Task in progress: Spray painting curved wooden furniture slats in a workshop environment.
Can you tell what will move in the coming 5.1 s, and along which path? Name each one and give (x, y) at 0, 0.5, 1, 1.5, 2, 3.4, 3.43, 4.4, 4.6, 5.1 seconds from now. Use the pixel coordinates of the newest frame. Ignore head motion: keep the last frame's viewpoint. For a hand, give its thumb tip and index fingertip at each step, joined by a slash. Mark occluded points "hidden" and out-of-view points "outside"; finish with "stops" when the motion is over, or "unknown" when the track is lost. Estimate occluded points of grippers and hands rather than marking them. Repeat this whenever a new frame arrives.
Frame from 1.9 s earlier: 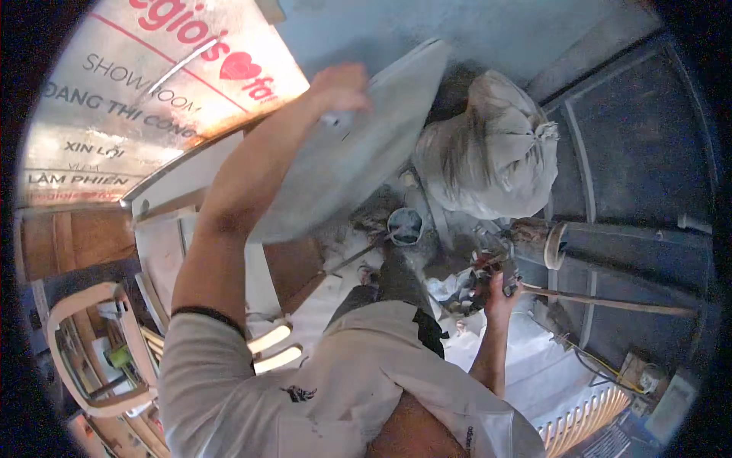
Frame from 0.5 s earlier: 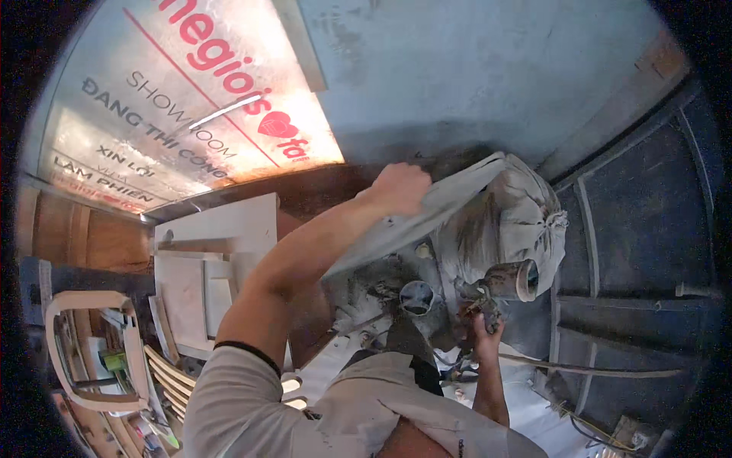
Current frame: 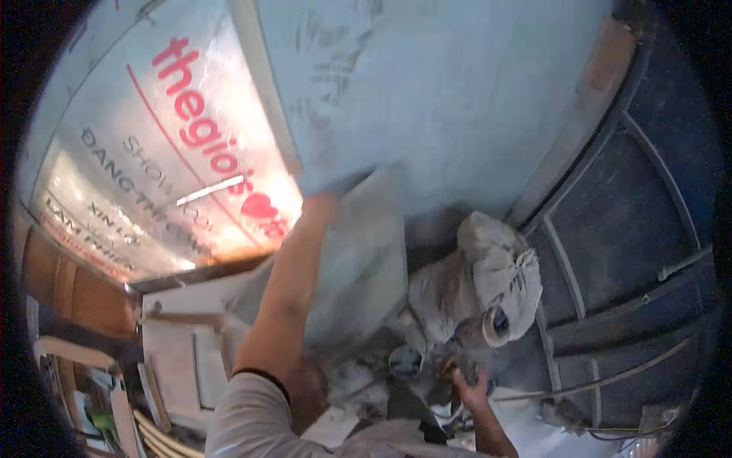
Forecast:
metal paint spray gun with cup: (471, 349) (485, 317) (465, 332) (452, 318) (408, 315) (140, 420) (135, 410) (189, 408) (217, 383) (262, 382)
large grey board: (349, 263) (357, 259) (295, 308) (328, 309) stops
translucent air hose: hidden hidden hidden hidden hidden outside outside (366, 456) (367, 438) (372, 418)
small grey rag: hidden hidden hidden (250, 279) (384, 325) hidden hidden hidden hidden hidden
left hand: (334, 223)/(331, 212) (320, 268)/(314, 257) (272, 264)/(263, 260) (239, 214)/(242, 230) (368, 317)/(372, 327) outside outside outside outside outside
right hand: (453, 373)/(459, 370) (451, 360)/(462, 349) (453, 356)/(458, 346) (449, 345)/(454, 329) (423, 340)/(404, 332) (158, 432)/(160, 422) (148, 421)/(151, 412) (216, 420)/(220, 411) (251, 397)/(246, 382) (294, 380)/(271, 383)

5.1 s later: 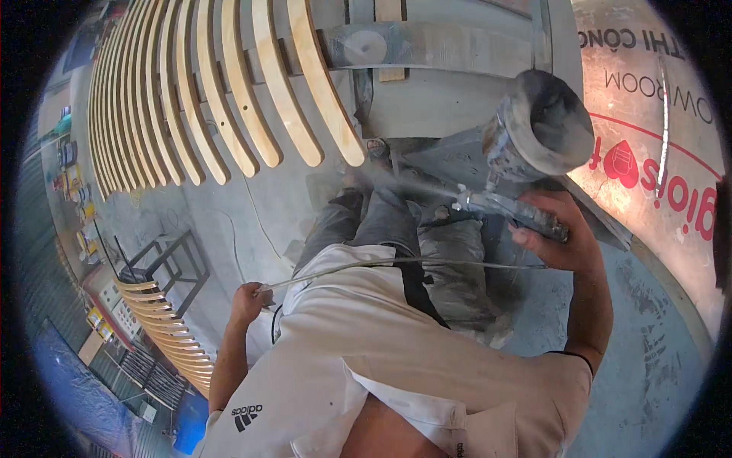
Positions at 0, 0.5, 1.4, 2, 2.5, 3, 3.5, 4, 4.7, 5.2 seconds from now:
metal paint spray gun with cup: (520, 172) (528, 44) hidden hidden hidden hidden hidden outside (456, 117) (341, 34)
translucent air hose: (412, 260) (402, 238) (350, 86) (334, 65) (328, 152) (276, 63) (318, 148) (346, 238) (358, 289) (318, 255)
small grey rag: hidden hidden (256, 323) (255, 317) (254, 312) (260, 318) (246, 321) (235, 320) (237, 317) (234, 330)
left hand: (265, 293)/(265, 294) (259, 302)/(260, 298) (251, 316)/(256, 316) (251, 310)/(254, 303) (243, 307)/(243, 302) (253, 314)/(254, 308) (232, 320)/(231, 311) (227, 321)/(227, 311) (226, 315)/(226, 303) (224, 331)/(223, 322)
right hand: (519, 238)/(524, 199) (516, 109)/(531, 82) unknown

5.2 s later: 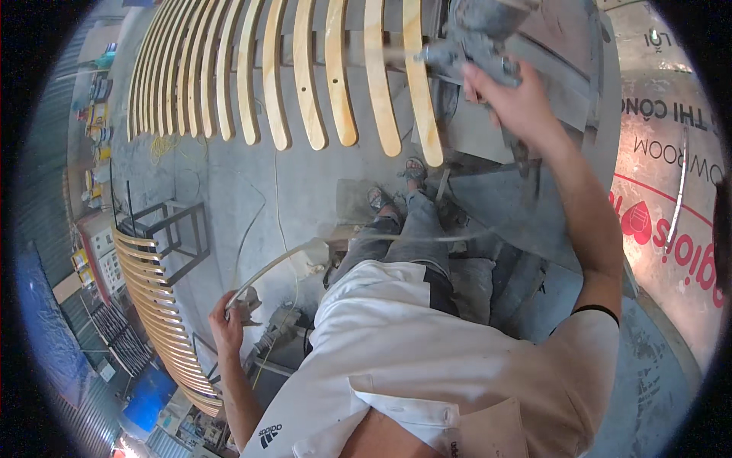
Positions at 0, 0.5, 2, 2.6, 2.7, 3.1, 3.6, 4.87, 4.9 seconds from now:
metal paint spray gun with cup: (480, 46) (472, 6) hidden outside outside outside outside (353, 71) (350, 61)
translucent air hose: (389, 237) (363, 240) (356, 30) (361, 114) (352, 71) (332, 77) (366, 219) (338, 260) (336, 260)
small grey rag: (246, 307) (234, 313) hidden (250, 316) (259, 317) (258, 323) (267, 327) (257, 333) (256, 335)
left hand: (234, 304)/(235, 295) (218, 308)/(221, 303) (226, 306)/(232, 303) (238, 309)/(243, 306) (244, 313)/(249, 308) (242, 317)/(246, 310) (253, 328)/(254, 319) (246, 334)/(247, 326) (244, 337)/(245, 329)
right hand: (464, 71)/(471, 77) (453, 33)/(461, 43) outside outside outside outside (394, 27)/(407, 36) (346, 116)/(356, 106) (341, 101)/(351, 92)

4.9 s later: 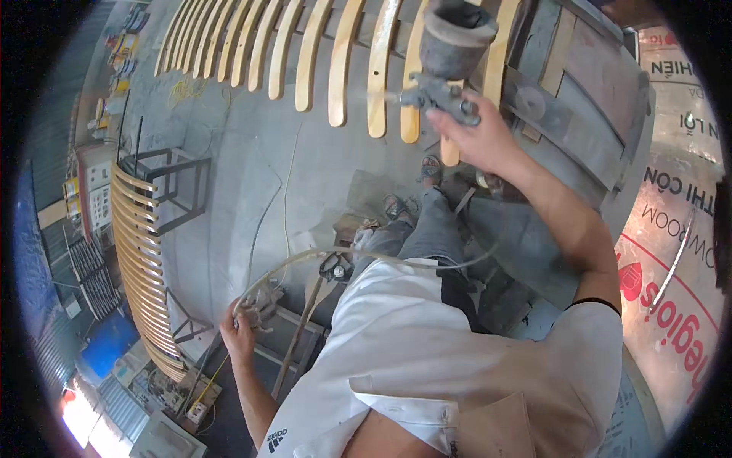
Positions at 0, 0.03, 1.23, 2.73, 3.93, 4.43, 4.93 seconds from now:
metal paint spray gun with cup: (446, 78) (445, 67) outside (388, 55) outside outside outside
translucent air hose: (372, 255) (370, 255) (404, 40) (334, 247) (275, 195) (269, 79) (297, 5)
small grey rag: (254, 311) (252, 313) hidden (241, 325) (226, 316) (186, 283) (184, 272)
left hand: (242, 311)/(243, 302) (240, 314)/(241, 305) (241, 319)/(245, 313) (223, 321)/(229, 313) (208, 314)/(214, 307) (168, 277)/(178, 272) (165, 230)/(175, 229)
right hand: (430, 118)/(434, 111) (429, 102)/(433, 96) outside (384, 89)/(393, 100) (329, 15)/(336, 24) outside outside

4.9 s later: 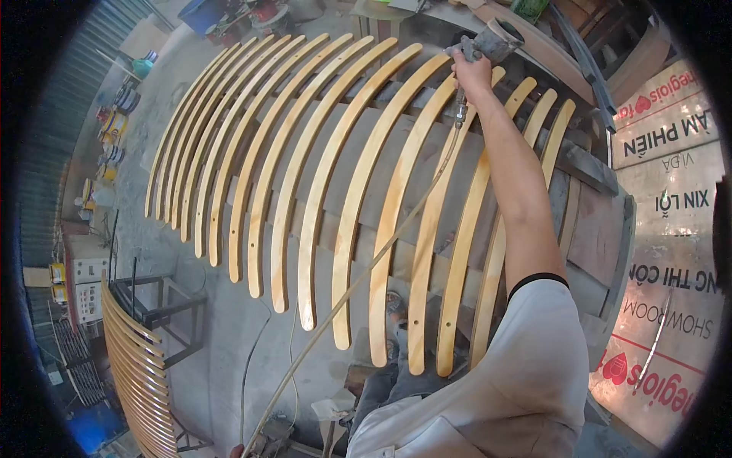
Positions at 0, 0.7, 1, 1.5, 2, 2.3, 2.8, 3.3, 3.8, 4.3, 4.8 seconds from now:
metal paint spray gun with cup: (478, 47) (400, 87) (365, 153) (342, 291) (299, 264) (309, 168) (376, 60) (416, 28) (362, 58) (299, 142) (285, 258)
translucent air hose: (355, 286) (320, 345) (314, 388) (312, 432) (283, 418) (263, 391) (254, 291) (263, 228) (243, 280) (234, 360) (250, 408)
small grey rag: outside outside outside outside outside outside (205, 438) (203, 428) (200, 418) (205, 435) (205, 435)
left hand: outside/(242, 450) outside/(237, 453) outside/(236, 457) outside/(232, 456) outside/(224, 457) outside (191, 439)/(195, 430) (191, 416)/(194, 408) (187, 422)/(189, 408) (187, 435)/(193, 429) (190, 434)/(193, 427)
right hand: (453, 51)/(457, 57) (382, 104)/(388, 113) (352, 182)/(359, 190) (338, 322)/(348, 324) (294, 294)/(305, 293) (297, 195)/(305, 206) (353, 74)/(357, 79) (390, 32)/(395, 37) (343, 71)/(347, 77) (286, 163)/(294, 170) (281, 283)/(290, 287)

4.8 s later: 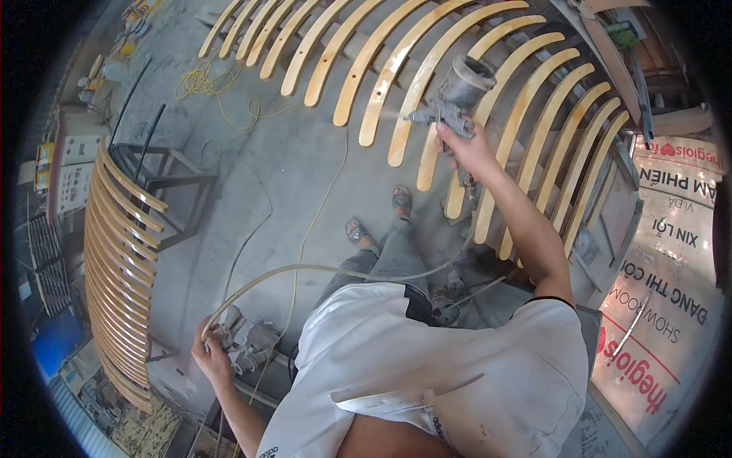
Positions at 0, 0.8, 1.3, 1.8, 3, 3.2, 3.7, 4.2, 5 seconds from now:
metal paint spray gun with cup: (455, 105) (436, 24) outside outside hidden hidden hidden hidden hidden
translucent air hose: (343, 273) (311, 190) (353, 80) (324, 73) (121, 24) (124, 9) outside outside outside
small grey rag: (226, 329) (199, 322) (184, 274) (210, 207) (95, 33) hidden (137, 5) (118, 15) (94, 73)
left hand: (206, 329)/(208, 319) (176, 326)/(181, 317) (159, 270)/(165, 264) (202, 216)/(201, 207) unknown
right hand: (439, 126)/(439, 135) (415, 38)/(416, 47) outside outside outside outside unknown

